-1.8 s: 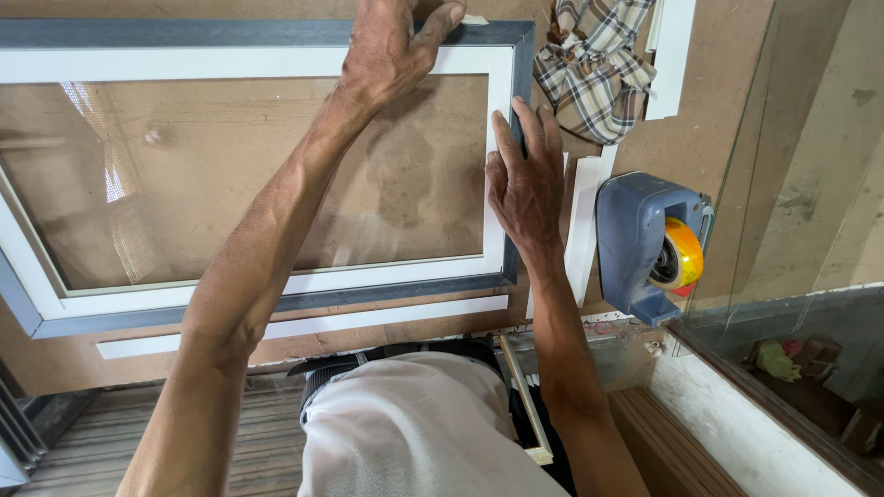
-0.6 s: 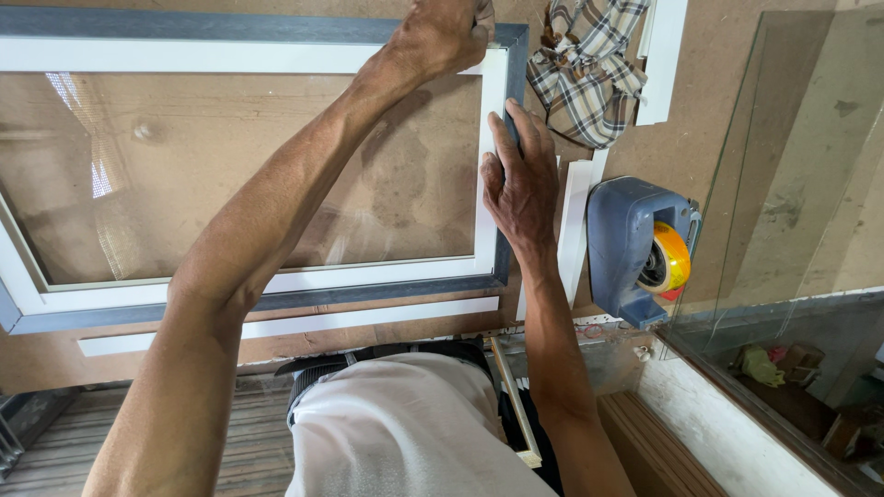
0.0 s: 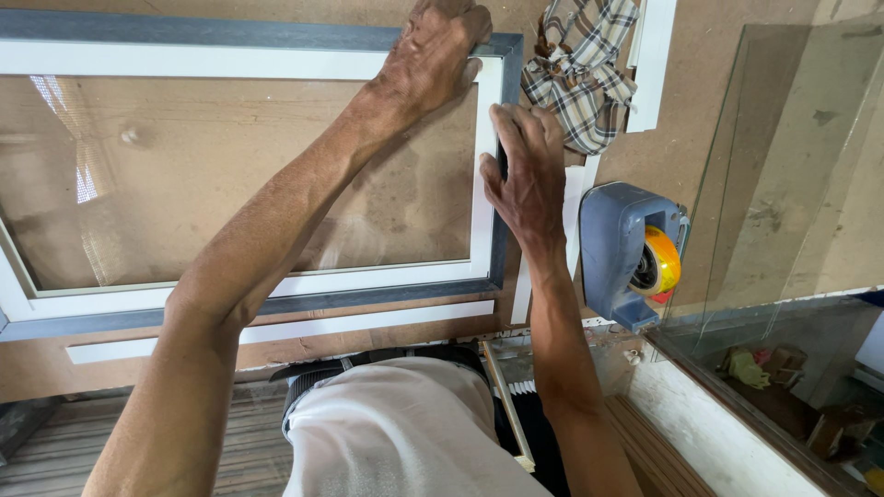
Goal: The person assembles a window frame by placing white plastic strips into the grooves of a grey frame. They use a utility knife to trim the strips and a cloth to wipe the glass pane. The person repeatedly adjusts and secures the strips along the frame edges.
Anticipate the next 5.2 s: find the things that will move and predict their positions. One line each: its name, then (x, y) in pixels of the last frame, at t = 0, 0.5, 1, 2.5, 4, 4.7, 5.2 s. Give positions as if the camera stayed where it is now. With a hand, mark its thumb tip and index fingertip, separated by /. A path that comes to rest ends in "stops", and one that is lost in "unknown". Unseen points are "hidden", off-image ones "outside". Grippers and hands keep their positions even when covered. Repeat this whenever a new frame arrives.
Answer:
piece of clear tape: (486, 58) (470, 58) (466, 64) (526, 75) hidden hidden hidden
piece of clear tape: hidden hidden hidden hidden hidden (663, 323) (589, 393)
left hand: (475, 59)/(478, 38) (472, 66)/(476, 17) (469, 63)/(469, 26) (510, 79)/(524, 46) (439, 382)/(439, 357) (472, 395)/(478, 371) (509, 415)/(519, 394)
right hand: (488, 148)/(497, 107) (500, 118)/(490, 66) (504, 117)/(484, 64) (694, 329)/(690, 306) (683, 342)/(681, 337) (655, 331)/(661, 334) (598, 415)/(587, 393)

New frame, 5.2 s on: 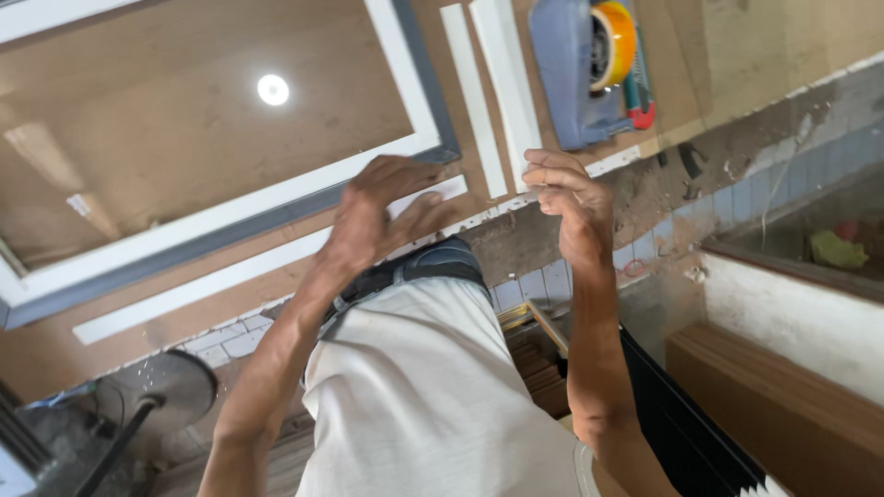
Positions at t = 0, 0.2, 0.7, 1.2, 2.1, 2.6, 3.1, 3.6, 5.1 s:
piece of clear tape: (530, 177) (469, 185) (413, 148) (437, 149) (416, 163) (416, 151) (410, 142) (409, 130) hidden
left hand: (436, 200)/(435, 170) (449, 183)/(450, 161) (394, 141)/(393, 137) (372, 106)/(377, 71) (386, 148)/(408, 129) (377, 131)/(412, 147) (403, 150)/(396, 139) (412, 155)/(397, 126) (461, 163)/(459, 146)
right hand: (551, 200)/(528, 178) (488, 202)/(464, 185) (453, 182)/(433, 141) (447, 157)/(443, 146) (435, 169)/(425, 165) (434, 182)/(424, 168) (502, 205)/(495, 191) (632, 134)/(635, 120) (590, 177)/(583, 157)

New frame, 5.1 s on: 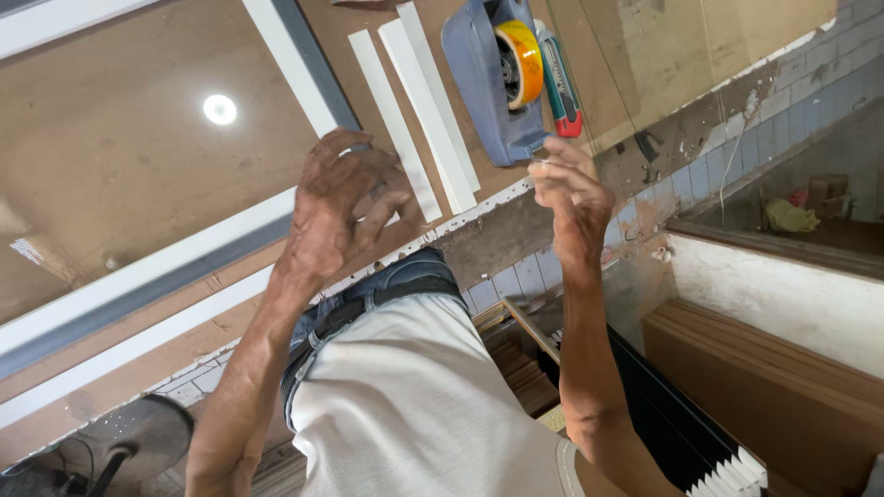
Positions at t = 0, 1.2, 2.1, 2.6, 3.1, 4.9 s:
piece of clear tape: (539, 159) outside outside outside outside hidden
left hand: (404, 195)/(400, 177) outside outside outside outside (50, 228)/(41, 211)
right hand: (542, 192)/(532, 173) outside outside outside outside (622, 84)/(614, 70)

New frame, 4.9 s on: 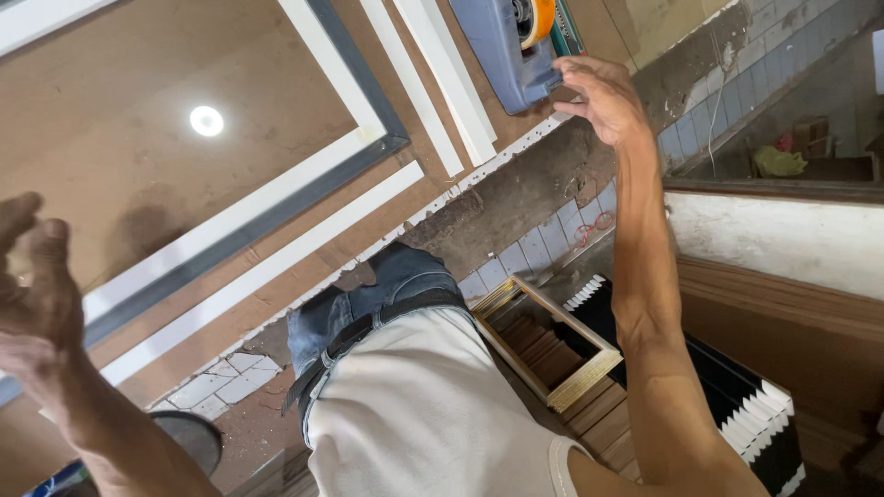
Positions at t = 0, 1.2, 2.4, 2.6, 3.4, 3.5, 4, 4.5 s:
piece of clear tape: hidden (582, 127) (52, 445) (59, 429) (64, 413) (65, 410) (77, 391) (88, 379)
left hand: (82, 239)/(70, 226) (383, 245)/(379, 233) (62, 445)/(84, 433) (66, 428)/(88, 418) (81, 405)/(96, 401) (80, 405)/(96, 399) (89, 395)/(73, 402) (103, 370)/(92, 376)
right hand: (569, 77)/(562, 66) (572, 124)/(575, 104) (95, 357)/(36, 365) (106, 373)/(46, 390) (116, 368)/(76, 401) (116, 366)/(76, 401) (110, 370)/(94, 375) (104, 365)/(91, 364)

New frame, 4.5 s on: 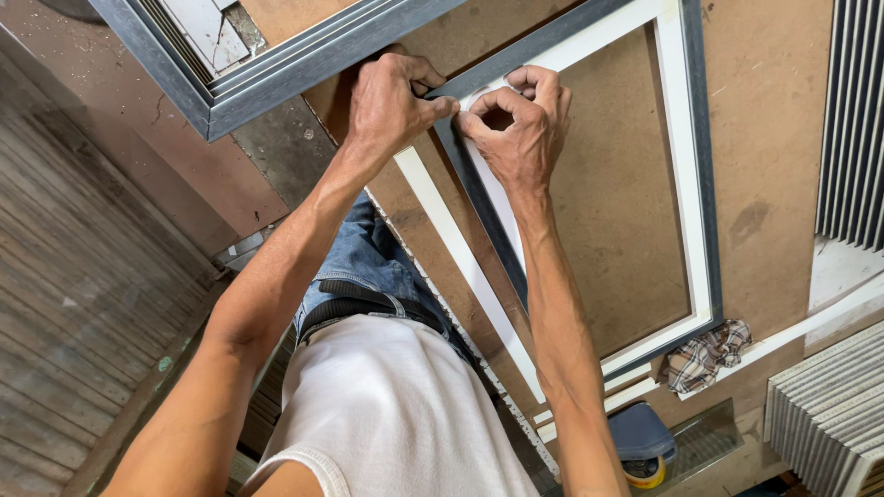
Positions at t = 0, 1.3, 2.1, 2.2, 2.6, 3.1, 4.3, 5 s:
grey frame with glass and white border: (591, 179) (591, 179) (615, 156) (619, 156) (656, 162) (639, 181) stops
empty grey frame: (249, 17) (249, 17) (249, 17) (249, 17) (249, 17) outside (762, 267) (685, 222)
piece of clear tape: (460, 110) (526, 99) (526, 99) (526, 99) (526, 99) (526, 99) hidden hidden
left hand: (452, 108)/(437, 85) (465, 138)/(484, 73) (456, 51)/(459, 19) (456, 56)/(459, 26) (480, 122)/(480, 84) (452, 23)/outside (612, 249)/(654, 267) (466, 100)/outside
right hand: (465, 120)/(477, 117) (644, 342)/(680, 336) (619, 368)/(625, 374) (620, 368)/(626, 374) (625, 376)/(633, 382) (651, 400)/(669, 397) (661, 381)/(676, 375) (602, 371)/(642, 374)

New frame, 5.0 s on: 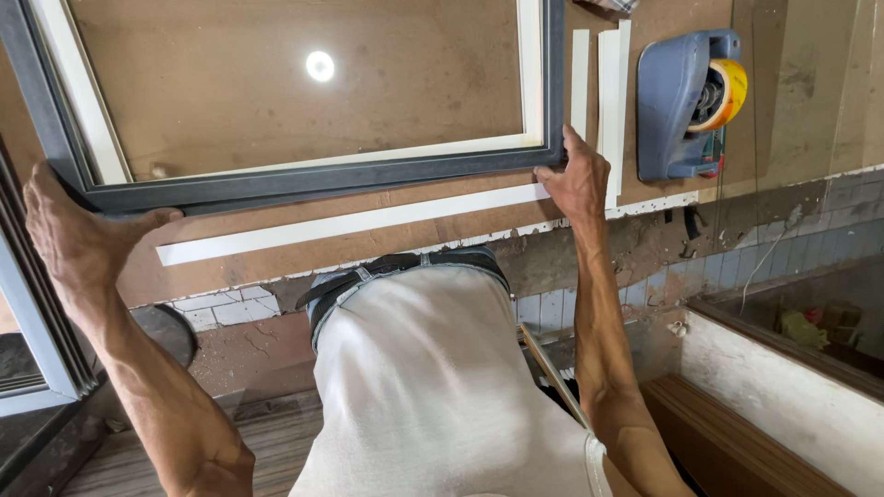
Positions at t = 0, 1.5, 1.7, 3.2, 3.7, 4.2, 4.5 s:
empty grey frame: (297, 69) (319, 79) (324, 73) stops
clear glass pane: (794, 104) (794, 104) (794, 104) (830, 147) (875, 167) (624, 0) (256, 88)
right hand: (537, 171)/(565, 125) (541, 185)/(570, 150) (676, 194)/(716, 171) (761, 274)/(750, 266) (877, 337)/(843, 338) (742, 134)/(720, 157) (590, 96)/(578, 111)

